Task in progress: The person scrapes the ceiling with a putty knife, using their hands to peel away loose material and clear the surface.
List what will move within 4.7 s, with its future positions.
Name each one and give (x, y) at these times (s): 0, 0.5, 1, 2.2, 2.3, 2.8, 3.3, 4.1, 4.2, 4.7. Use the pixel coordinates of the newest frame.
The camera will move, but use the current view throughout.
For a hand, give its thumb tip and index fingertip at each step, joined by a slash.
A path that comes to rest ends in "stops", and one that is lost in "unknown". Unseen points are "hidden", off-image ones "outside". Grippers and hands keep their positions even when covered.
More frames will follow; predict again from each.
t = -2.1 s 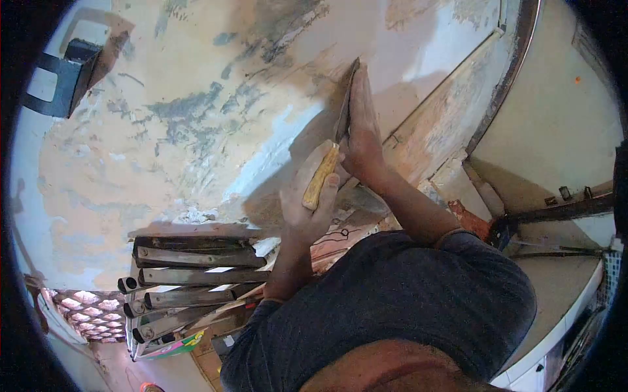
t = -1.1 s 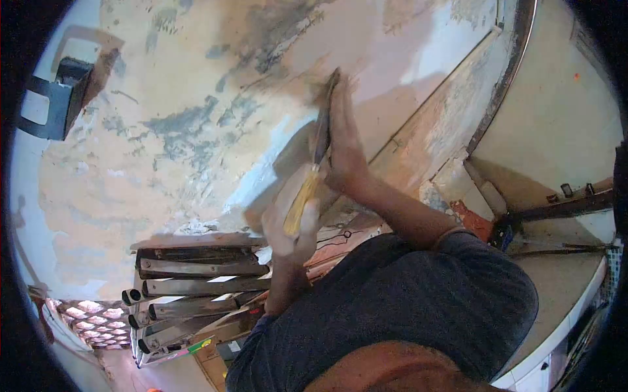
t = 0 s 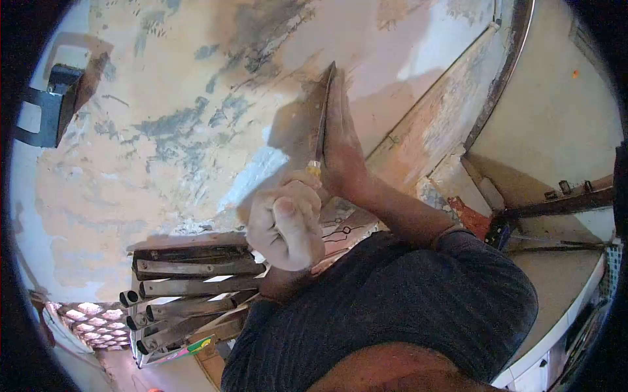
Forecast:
putty knife with wooden handle: (316, 160) (308, 164) (319, 152) (339, 129) (337, 138) (309, 156) (302, 162) (331, 162) (328, 168) (340, 153)
left hand: (272, 210)/(297, 209) (268, 212)/(291, 217) (312, 194)/(308, 199) (311, 167)/(326, 170) (308, 190)/(325, 185) (251, 212)/(272, 208) (241, 231)/(268, 234) (327, 189)/(316, 174) (328, 190)/(318, 176) (343, 179)/(336, 169)
right hand: (305, 139)/(335, 81) (316, 133)/(340, 78) (315, 128)/(345, 74) (327, 109)/(367, 61) (326, 110)/(366, 59) (310, 138)/(332, 85) unknown

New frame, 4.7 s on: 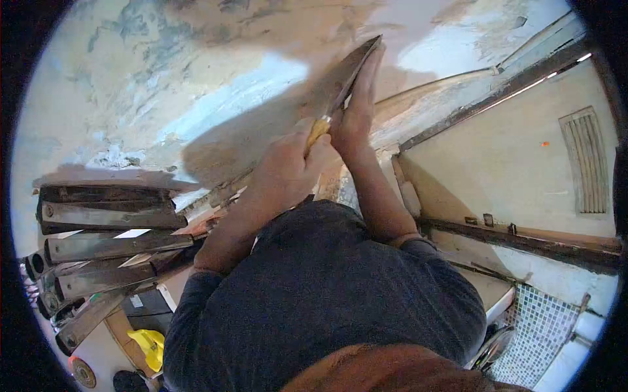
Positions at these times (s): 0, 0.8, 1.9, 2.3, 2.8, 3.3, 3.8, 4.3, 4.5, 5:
putty knife with wooden handle: (329, 114) (352, 104) (329, 117) (324, 121) (342, 104) (326, 113) (327, 113) (342, 105) (324, 121) (328, 113)
left hand: (324, 144)/(313, 129) (343, 137)/(333, 129) (317, 146)/(311, 136) (315, 152)/(310, 143) (333, 133)/(324, 125) (315, 148)/(310, 135) (316, 143)/(307, 124) (329, 133)/(321, 128) (314, 145)/(308, 140) (317, 143)/(311, 130)
right hand: (327, 87)/(374, 52) (351, 79)/(397, 43) (333, 90)/(371, 53) (330, 96)/(365, 55) (342, 78)/(387, 42) (325, 90)/(370, 46) (328, 88)/(374, 48) (348, 92)/(387, 49) (327, 104)/(364, 58) (329, 93)/(375, 53)

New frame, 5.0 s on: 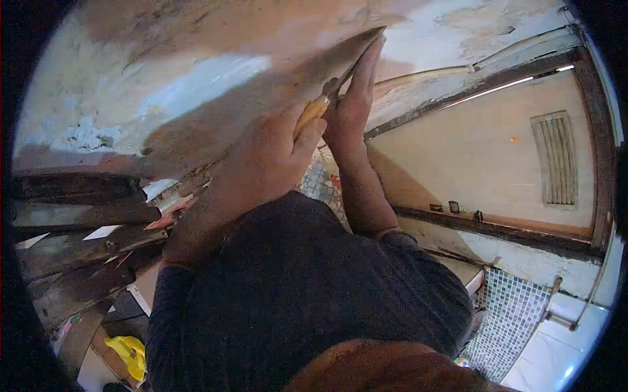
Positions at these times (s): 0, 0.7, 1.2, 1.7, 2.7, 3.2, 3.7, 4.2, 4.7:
putty knife with wooden handle: (329, 94) (330, 97) (353, 81) (359, 84) (347, 87) (359, 79) (346, 83) (335, 89) (344, 84)
left hand: (319, 124)/(309, 111) (320, 127)/(313, 113) (344, 113)/(332, 101) (354, 113)/(340, 97) (337, 123)/(329, 97) (343, 105)/(340, 82) (332, 119)/(328, 92) (327, 117)/(317, 88) (337, 114)/(331, 89)
right hand: (327, 74)/(382, 41) (333, 78)/(378, 39) (341, 63)/(397, 36) (353, 59)/(409, 36) (344, 78)/(396, 39) (349, 60)/(406, 38) (320, 82)/(396, 41) (337, 92)/(384, 38) (354, 92)/(389, 39)

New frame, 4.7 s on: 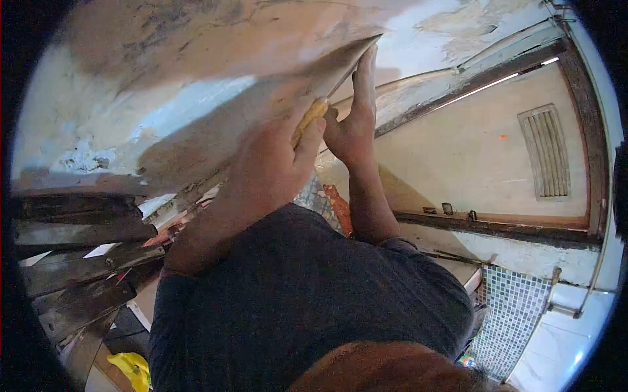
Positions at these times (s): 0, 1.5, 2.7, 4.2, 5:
putty knife with wooden handle: (327, 97) (320, 99) (368, 74) (337, 96) (290, 115)
left hand: (320, 128)/(313, 103) (309, 124)/(300, 101) (357, 96)/(343, 76) (326, 128)/(318, 97) (280, 155)/(276, 122)
right hand: (337, 104)/(369, 50) (336, 104)/(371, 52) (374, 83)/(412, 42) (348, 98)/(380, 46) (305, 112)/(342, 47)

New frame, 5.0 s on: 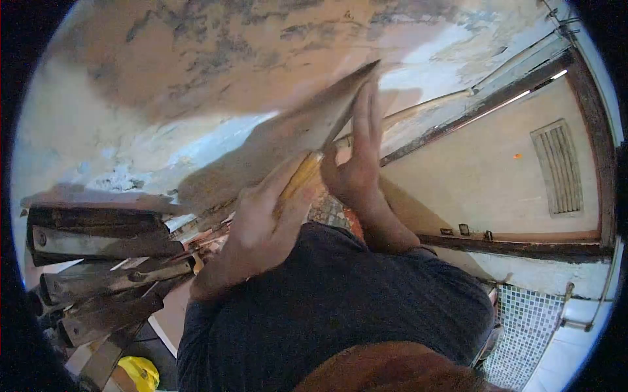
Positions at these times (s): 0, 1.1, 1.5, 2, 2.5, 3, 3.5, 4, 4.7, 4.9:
putty knife with wooden handle: (319, 151) (327, 142) (336, 133) (315, 152) (333, 146) (336, 143) (341, 155) (330, 145) (342, 149) (340, 143)
left hand: (311, 188)/(306, 156) (313, 180)/(308, 151) (316, 170)/(313, 142) (299, 199)/(296, 163) (317, 190)/(314, 162) (328, 173)/(325, 146) (329, 195)/(327, 164) (313, 177)/(310, 151) (333, 192)/(327, 153) (328, 177)/(321, 145)
right hand: (331, 146)/(365, 87) (333, 144)/(366, 87) (343, 136)/(377, 81) (330, 150)/(357, 89) (331, 142)/(371, 91) (343, 145)/(375, 86) (350, 149)/(382, 88) (346, 142)/(386, 85) (352, 141)/(390, 82) (349, 138)/(392, 79)

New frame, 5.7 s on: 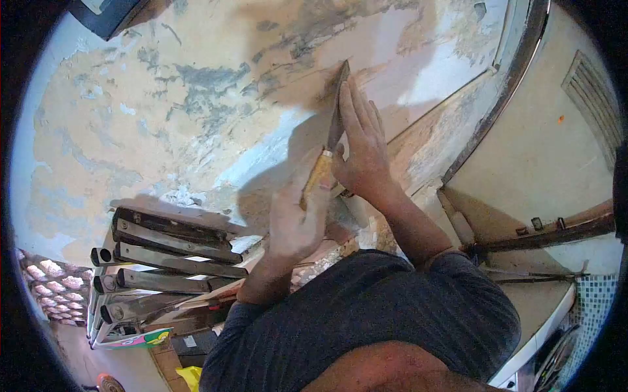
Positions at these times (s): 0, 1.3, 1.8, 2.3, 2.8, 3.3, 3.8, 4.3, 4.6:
putty knife with wooden handle: (329, 147) (328, 144) (331, 142) (334, 141) (340, 128) (323, 153) (337, 148) (330, 149) (331, 149)
left hand: (324, 182)/(316, 154) (319, 174)/(313, 149) (322, 175)/(316, 150) (325, 175)/(321, 152) (329, 156)/(325, 141) (317, 183)/(312, 159) (328, 178)/(323, 156) (325, 175)/(320, 152) (325, 173)/(317, 148)
right hand: (343, 147)/(346, 89) (338, 147)/(348, 88) (338, 148)/(349, 91) (342, 144)/(355, 87) (347, 132)/(366, 75) (342, 156)/(350, 99) (343, 146)/(346, 92) (341, 147)/(343, 92) (350, 144)/(349, 92)

